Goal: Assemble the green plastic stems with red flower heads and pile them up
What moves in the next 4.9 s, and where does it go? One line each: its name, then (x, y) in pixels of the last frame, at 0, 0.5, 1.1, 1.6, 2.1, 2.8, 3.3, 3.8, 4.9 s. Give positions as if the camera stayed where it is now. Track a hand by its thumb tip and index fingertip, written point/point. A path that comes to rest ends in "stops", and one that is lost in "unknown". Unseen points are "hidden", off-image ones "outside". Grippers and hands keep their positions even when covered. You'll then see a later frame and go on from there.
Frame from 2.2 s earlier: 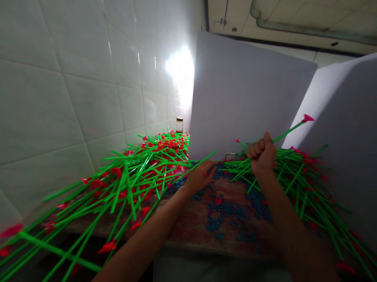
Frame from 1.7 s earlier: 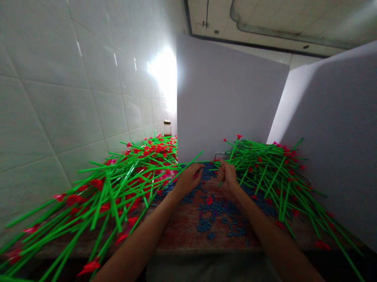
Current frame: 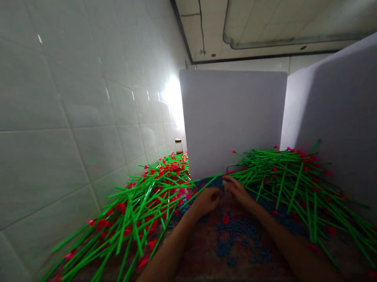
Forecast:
green stem with red flower head: (197, 193) (199, 206) (206, 199) (208, 190) (204, 193) (205, 194) (209, 185) (209, 184) (241, 171)
left hand: (218, 198)/(223, 197) (223, 201)/(228, 199) (219, 196)/(220, 197) (219, 189)/(219, 191) (220, 190)/(220, 192) (220, 190)/(220, 191) (217, 189)/(218, 191) (213, 185)/(220, 177) (221, 189)/(224, 187)
right hand: (225, 183)/(223, 178) (225, 185)/(224, 189) (229, 215)/(229, 214) (234, 180)/(231, 179) (232, 180)/(231, 182) (232, 183)/(231, 184) (228, 189)/(226, 188) (226, 192)/(222, 194) (232, 175)/(235, 191)

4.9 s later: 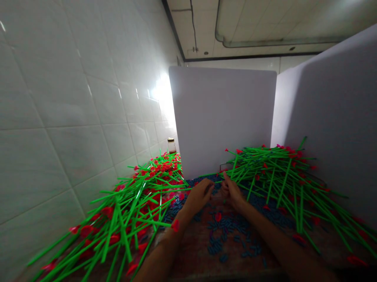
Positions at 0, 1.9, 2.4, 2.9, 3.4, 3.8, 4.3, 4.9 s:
green stem with red flower head: (232, 170) (213, 172) (219, 169) (224, 157) (249, 131) (259, 148) hidden hidden
left hand: (214, 188)/(216, 186) (209, 195)/(213, 186) (180, 191)/(184, 186) (189, 186)/(189, 186) (187, 184)/(188, 185) (188, 181)/(189, 183) (203, 186)/(205, 185) (205, 190)/(206, 189)
right hand: (224, 174)/(227, 189) (218, 187)/(218, 189) (223, 181)/(218, 183) (229, 166)/(223, 169) (247, 148)/(239, 151) (235, 151)/(220, 156) (215, 209)/(215, 207) (210, 206)/(211, 205)

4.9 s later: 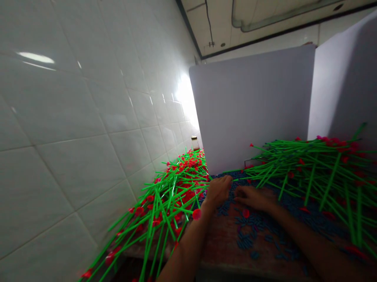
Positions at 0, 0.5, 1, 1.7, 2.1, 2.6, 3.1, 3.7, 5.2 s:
green stem with red flower head: (211, 183) (216, 181) (210, 180) (211, 181) (212, 181) (217, 184) (218, 184) (221, 184) (252, 174)
left hand: (230, 184)/(232, 183) (230, 182)/(232, 181) (227, 179)/(228, 178) (230, 180)/(230, 180) (231, 180)/(231, 181) (234, 181)/(234, 181) (234, 180)/(235, 180) (234, 184)/(235, 186) (244, 186)/(245, 190)
right hand: (237, 199)/(238, 199) (244, 183)/(246, 183) (247, 181)/(245, 178) (243, 190)/(243, 189) (241, 181)/(241, 180) (244, 174)/(243, 175) (244, 173)/(244, 174) (244, 179)/(244, 181) (249, 167)/(252, 179)

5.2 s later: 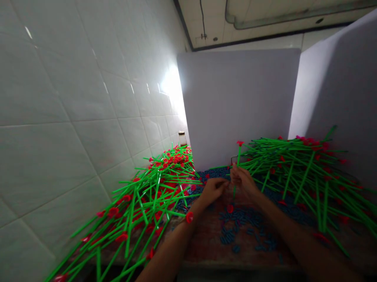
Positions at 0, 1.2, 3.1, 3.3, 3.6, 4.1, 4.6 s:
green stem with red flower head: (237, 171) (228, 166) hidden (238, 165) (241, 160) (243, 164) (219, 162)
green stem with red flower head: hidden hidden (190, 198) (190, 198) (194, 201) (193, 179) (185, 166)
left hand: (229, 182)/(230, 186) (222, 183)/(223, 187) (199, 189)/(200, 189) (203, 194)/(203, 196) (206, 201)/(206, 197) (208, 169)/(210, 168) (196, 162)/(197, 159)
right hand: (234, 164)/(237, 176) (223, 179)/(232, 189) unknown

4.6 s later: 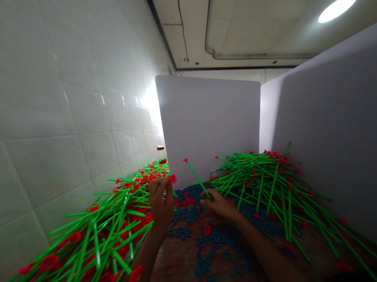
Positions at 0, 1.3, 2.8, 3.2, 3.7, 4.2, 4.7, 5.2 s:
green stem with red flower head: (199, 181) (215, 198) (288, 172) stops
green stem with red flower head: (158, 190) (163, 197) (172, 202) (178, 197) (178, 198) (182, 196) stops
left hand: (172, 185)/(174, 181) (182, 184)/(186, 193) (191, 193)/(194, 192) (198, 190)/(201, 190) (195, 193)/(199, 191) stops
right hand: (203, 196)/(203, 195) (210, 191)/(202, 184) (212, 202)/(212, 204) (215, 202)/(216, 200) (209, 190)/(208, 189) stops

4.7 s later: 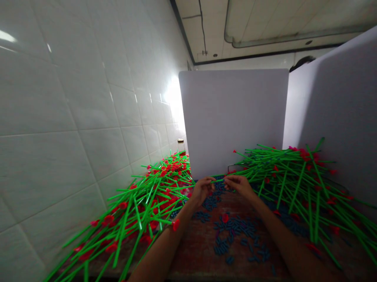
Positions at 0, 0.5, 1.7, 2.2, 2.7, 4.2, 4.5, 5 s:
green stem with red flower head: (201, 184) (202, 185) (207, 189) (204, 185) (209, 171) (226, 176) stops
left hand: (211, 182)/(215, 181) (212, 183)/(216, 181) (213, 188)/(216, 191) (212, 184)/(216, 184) (219, 178)/(219, 181) (202, 178)/(200, 183) (203, 178)/(201, 184) (199, 179)/(196, 186)
right hand: (226, 181)/(224, 181) (226, 182)/(225, 182) (226, 177)/(227, 191) (223, 189)/(220, 186) (218, 202)/(223, 194) (217, 185)/(226, 195) (217, 185)/(226, 194) (215, 188)/(222, 198)

